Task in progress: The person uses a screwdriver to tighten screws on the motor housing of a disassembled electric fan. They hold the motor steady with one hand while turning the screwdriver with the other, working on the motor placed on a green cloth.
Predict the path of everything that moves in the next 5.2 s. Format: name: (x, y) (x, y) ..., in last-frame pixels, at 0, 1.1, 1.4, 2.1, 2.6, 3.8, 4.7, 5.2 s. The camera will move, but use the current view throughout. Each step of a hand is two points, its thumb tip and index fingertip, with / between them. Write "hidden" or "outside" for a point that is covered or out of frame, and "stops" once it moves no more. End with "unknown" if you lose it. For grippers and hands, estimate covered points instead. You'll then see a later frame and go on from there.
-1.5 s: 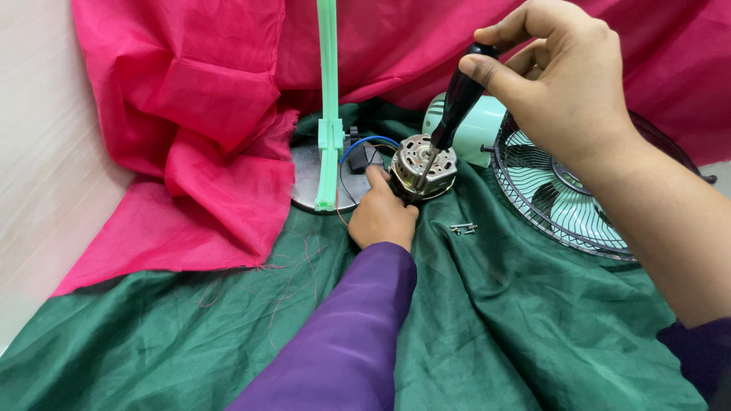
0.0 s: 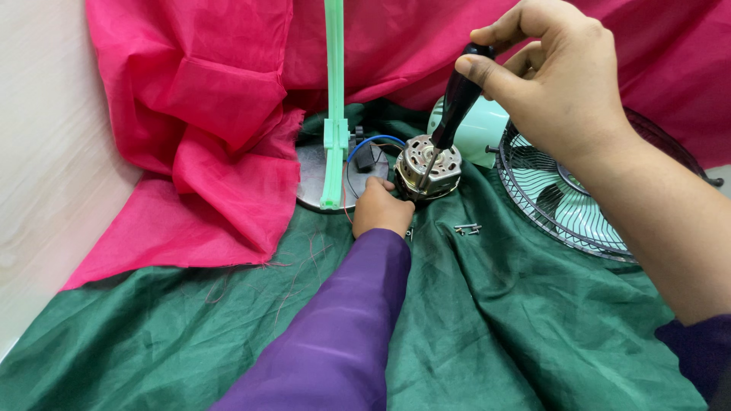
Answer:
left hand: (410, 205)/(386, 190) (408, 203)/(383, 188) (409, 186)/(403, 184) (400, 175)/(407, 183) (398, 178)/(410, 188) (416, 207)/(397, 189) stops
right hand: (461, 60)/(485, 43) (469, 61)/(491, 43) (480, 58)/(485, 39) (474, 55)/(488, 41) (477, 59)/(474, 35) (484, 57)/(510, 47) (471, 77)/(449, 47) (472, 67)/(458, 28)

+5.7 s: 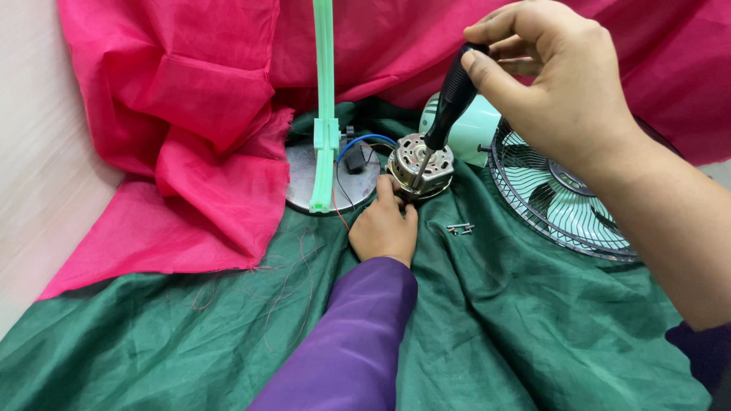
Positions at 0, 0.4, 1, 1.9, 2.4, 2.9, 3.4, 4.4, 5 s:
left hand: (410, 204)/(392, 188) (408, 204)/(389, 187) (413, 207)/(391, 185) (411, 204)/(390, 186) (408, 204)/(386, 184) (410, 206)/(388, 189) (402, 202)/(397, 202) (411, 209)/(393, 205) (403, 204)/(394, 198)
right hand: (468, 54)/(474, 37) (481, 53)/(485, 38) (469, 55)/(472, 36) (471, 56)/(485, 37) (473, 57)/(489, 39) (481, 60)/(492, 42) (477, 62)/(489, 44) stops

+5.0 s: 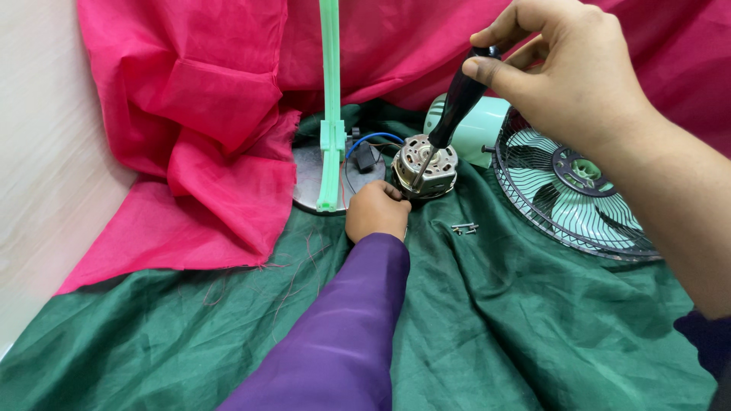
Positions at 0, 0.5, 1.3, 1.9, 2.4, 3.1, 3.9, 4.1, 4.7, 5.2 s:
black-handled screwdriver: (451, 116) (452, 114) (452, 115) (451, 114) (450, 115) (452, 115) (445, 116) (440, 112) (438, 112) (435, 108)
left hand: (406, 204)/(397, 199) (408, 207)/(395, 197) (404, 203)/(383, 181) (404, 201)/(383, 186) (407, 203)/(376, 182) (407, 202)/(385, 181) (397, 191)/(383, 174) (400, 193)/(384, 174) (396, 180)/(395, 169) (384, 172)/(386, 170)
right hand: (471, 65)/(485, 46) (469, 62)/(483, 43) (471, 62)/(484, 43) (472, 64)/(485, 46) (470, 65)/(483, 46) (469, 64)/(485, 46) (452, 59)/(480, 44) (466, 50)/(467, 30) (460, 47)/(462, 27) (454, 41)/(462, 29)

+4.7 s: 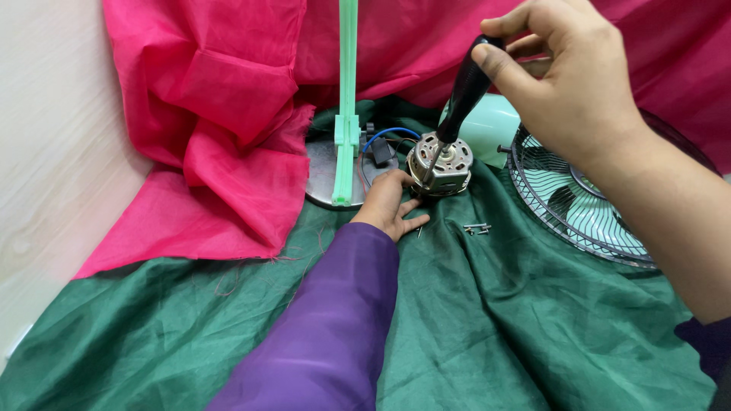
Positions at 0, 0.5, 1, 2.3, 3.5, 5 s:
left hand: (412, 178)/(410, 168) (400, 170)/(402, 169) (398, 173)/(399, 170) (398, 170)/(399, 173) (393, 165)/(397, 176) (387, 165)/(394, 176)
right hand: (485, 46)/(487, 26) (478, 39)/(487, 28) (483, 36)/(485, 27) (485, 42)/(501, 38) (477, 42)/(482, 32) (483, 49)/(508, 34)

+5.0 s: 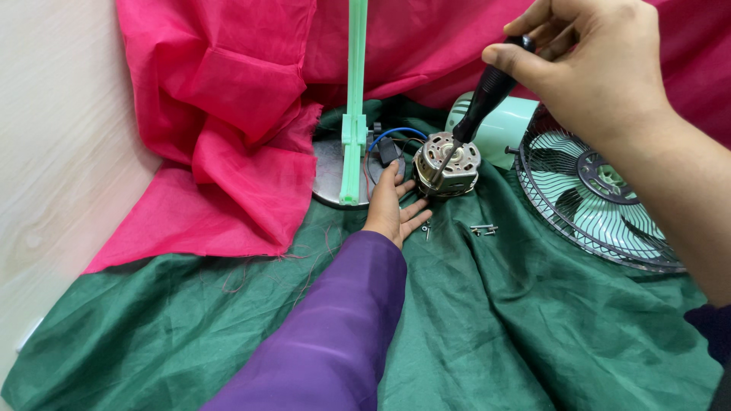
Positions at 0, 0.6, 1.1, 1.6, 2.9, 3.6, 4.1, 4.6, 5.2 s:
right hand: (495, 47)/(521, 32) (493, 49)/(507, 38) (508, 38)/(505, 22) (488, 50)/(494, 29) (492, 56)/(516, 45) (504, 48)/(500, 25) (503, 55)/(505, 30) (496, 53)/(509, 32) (508, 47)/(517, 31)

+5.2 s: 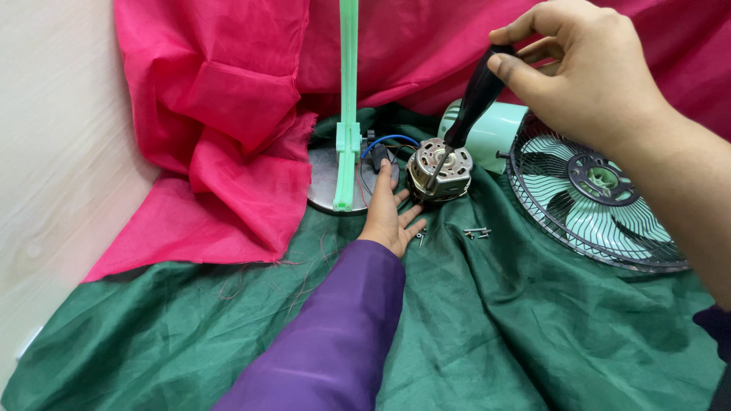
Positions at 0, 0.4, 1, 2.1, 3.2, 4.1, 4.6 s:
left hand: (384, 165)/(391, 181) (425, 209)/(401, 183) (420, 207)/(400, 175) (419, 205)/(398, 177) (420, 202)/(412, 198) (417, 202)/(400, 181) (422, 212)/(409, 206)

